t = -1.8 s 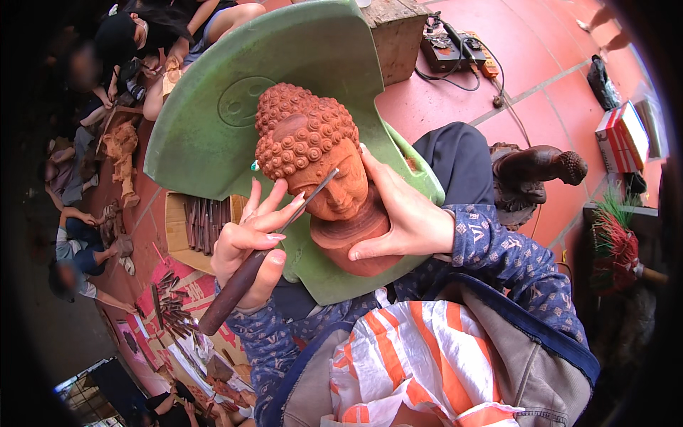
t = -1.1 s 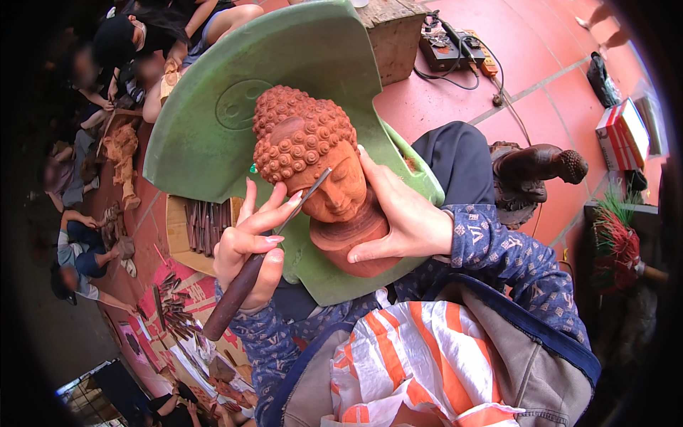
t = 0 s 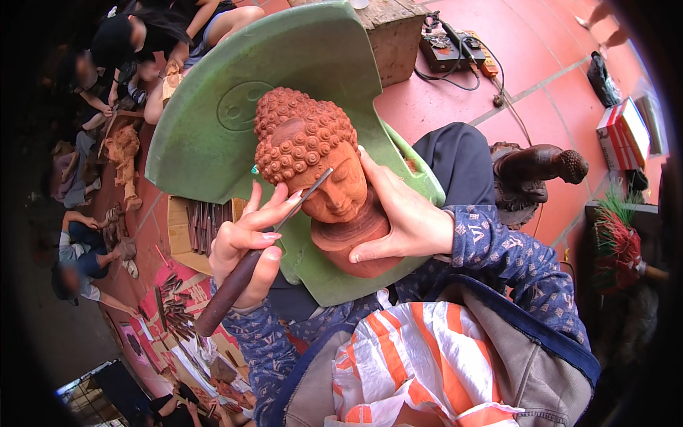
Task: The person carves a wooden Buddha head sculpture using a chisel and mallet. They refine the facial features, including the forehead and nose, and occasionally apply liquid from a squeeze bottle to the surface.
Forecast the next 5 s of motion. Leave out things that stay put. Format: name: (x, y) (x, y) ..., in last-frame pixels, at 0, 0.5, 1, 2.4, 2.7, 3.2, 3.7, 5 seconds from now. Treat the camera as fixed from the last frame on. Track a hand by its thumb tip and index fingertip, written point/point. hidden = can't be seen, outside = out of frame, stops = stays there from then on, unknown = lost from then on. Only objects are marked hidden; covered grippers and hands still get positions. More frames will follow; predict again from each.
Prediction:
narrow chisel with dark wooden handle: (254, 255) (256, 254) (255, 270) (262, 265) (262, 262) (266, 259) (264, 261) (255, 260)
left hand: (281, 248)/(263, 237) (290, 240)/(271, 230) (276, 274)/(263, 259) (282, 250)/(271, 243) (282, 246)/(272, 241) (287, 242)/(276, 240) (288, 243)/(275, 240) (277, 241)/(267, 237)

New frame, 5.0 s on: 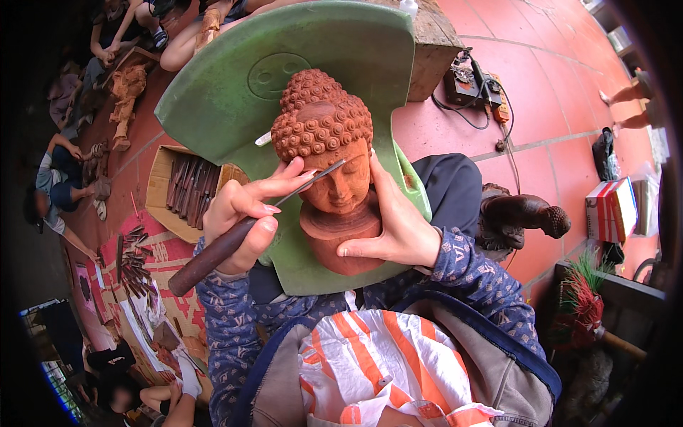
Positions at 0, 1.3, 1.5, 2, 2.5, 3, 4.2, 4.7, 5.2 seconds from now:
narrow chisel with dark wooden handle: (244, 228) (238, 217) (241, 216) (243, 219) (241, 217) (241, 211) stops
left hand: (272, 215)/(263, 209) (271, 204)/(260, 200) (274, 205)/(262, 200) (276, 201)/(266, 201) (278, 207)/(264, 202) (270, 203)/(259, 195) (279, 204)/(266, 200) (278, 199)/(261, 191) (283, 202)/(270, 197)

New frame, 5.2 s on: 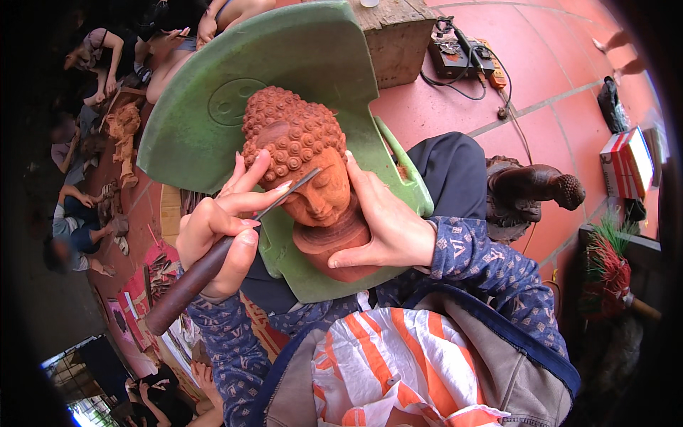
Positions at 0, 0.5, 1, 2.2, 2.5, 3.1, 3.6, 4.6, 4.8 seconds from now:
narrow chisel with dark wooden handle: (224, 244) (217, 240) (218, 242) (211, 235) (215, 240) (215, 233) (213, 236) (212, 227) (208, 228)
left hand: (257, 230)/(246, 226) (248, 224)/(235, 224) (252, 226)/(238, 221) (250, 217)/(239, 215) (255, 217)/(245, 218) (256, 216)/(243, 217) (259, 215)/(247, 214) (263, 206)/(252, 202) (266, 210)/(243, 203)

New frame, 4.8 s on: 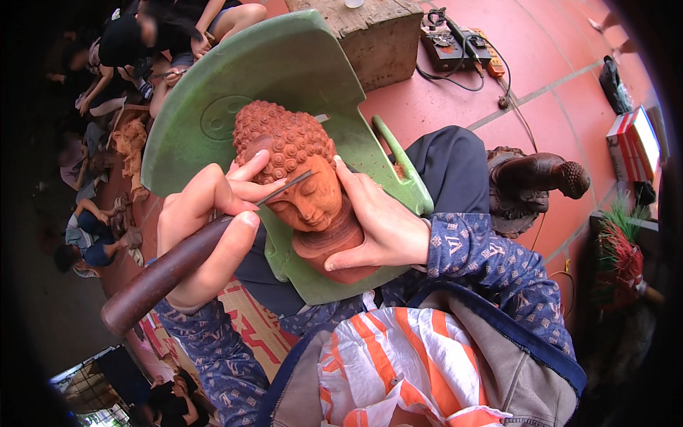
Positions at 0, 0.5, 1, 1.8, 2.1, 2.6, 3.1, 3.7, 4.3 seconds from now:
carved wooden Buddha head: (301, 189) (301, 190) (301, 188) (301, 190) (303, 191) (304, 192) (311, 185) (316, 180) (304, 188)
narrow chisel with dark wooden handle: (203, 240) (203, 241) (212, 245) (207, 242) (222, 241) (160, 210) (165, 285) (190, 257) (196, 207)
left hand: (253, 221)/(234, 215) (256, 214)/(239, 213) (268, 216)/(259, 219) (263, 207)/(247, 210) (281, 202)/(264, 204) (196, 185)/(190, 186) (169, 268)/(171, 267) (222, 235)/(217, 229) (254, 191)/(241, 191)

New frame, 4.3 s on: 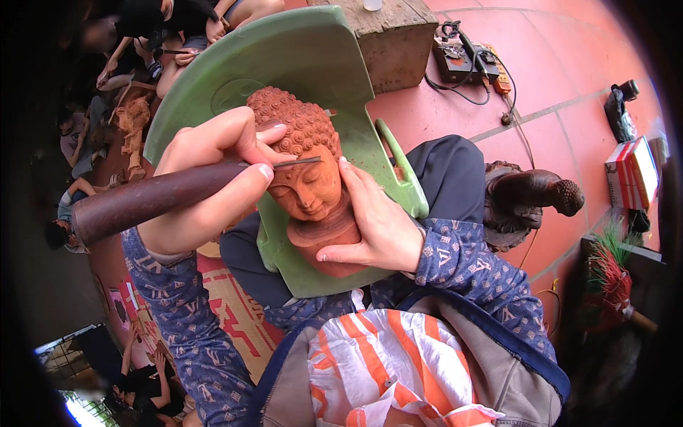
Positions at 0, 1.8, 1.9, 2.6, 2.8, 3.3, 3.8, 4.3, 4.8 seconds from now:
narrow chisel with dark wooden handle: (203, 181) (150, 221) (151, 224) (165, 242) (170, 247) (157, 277) (184, 286) (240, 306) (262, 296)
left hand: (262, 172)/(249, 171) (153, 208)/(155, 209) (153, 212)/(154, 214) (170, 230)/(171, 228) (174, 234)/(175, 234) (144, 260)/(161, 266) (173, 284)/(183, 277) (235, 298)/(236, 300) (266, 296)/(262, 299)
right hand: (326, 256)/(348, 157) (329, 251)/(348, 156) (330, 251)/(348, 156) (335, 247)/(351, 155) (336, 248)/(352, 154) (339, 248)/(352, 154) (363, 244)/(374, 143) (467, 116)/(470, 124) (458, 133)/(466, 128)

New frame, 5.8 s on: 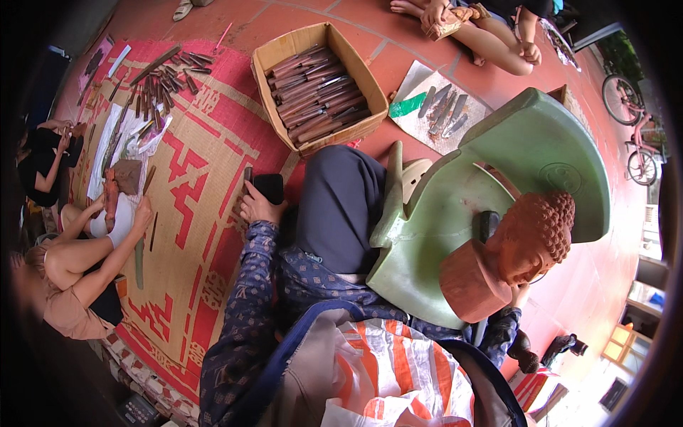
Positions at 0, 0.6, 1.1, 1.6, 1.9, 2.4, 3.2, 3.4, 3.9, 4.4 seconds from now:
smartphone in ring case: (268, 192) (296, 205) (323, 219) (322, 179) (319, 242) (325, 252) stops
left hand: (282, 203)/(244, 180) (308, 214)/(265, 156) (345, 234)/(331, 185) (341, 183)/(321, 144) (343, 262)/(316, 205) (348, 235)/(318, 182) (298, 112)/(294, 109) (292, 109)/(291, 103) (285, 114)/(286, 106) (246, 89)/(250, 82)

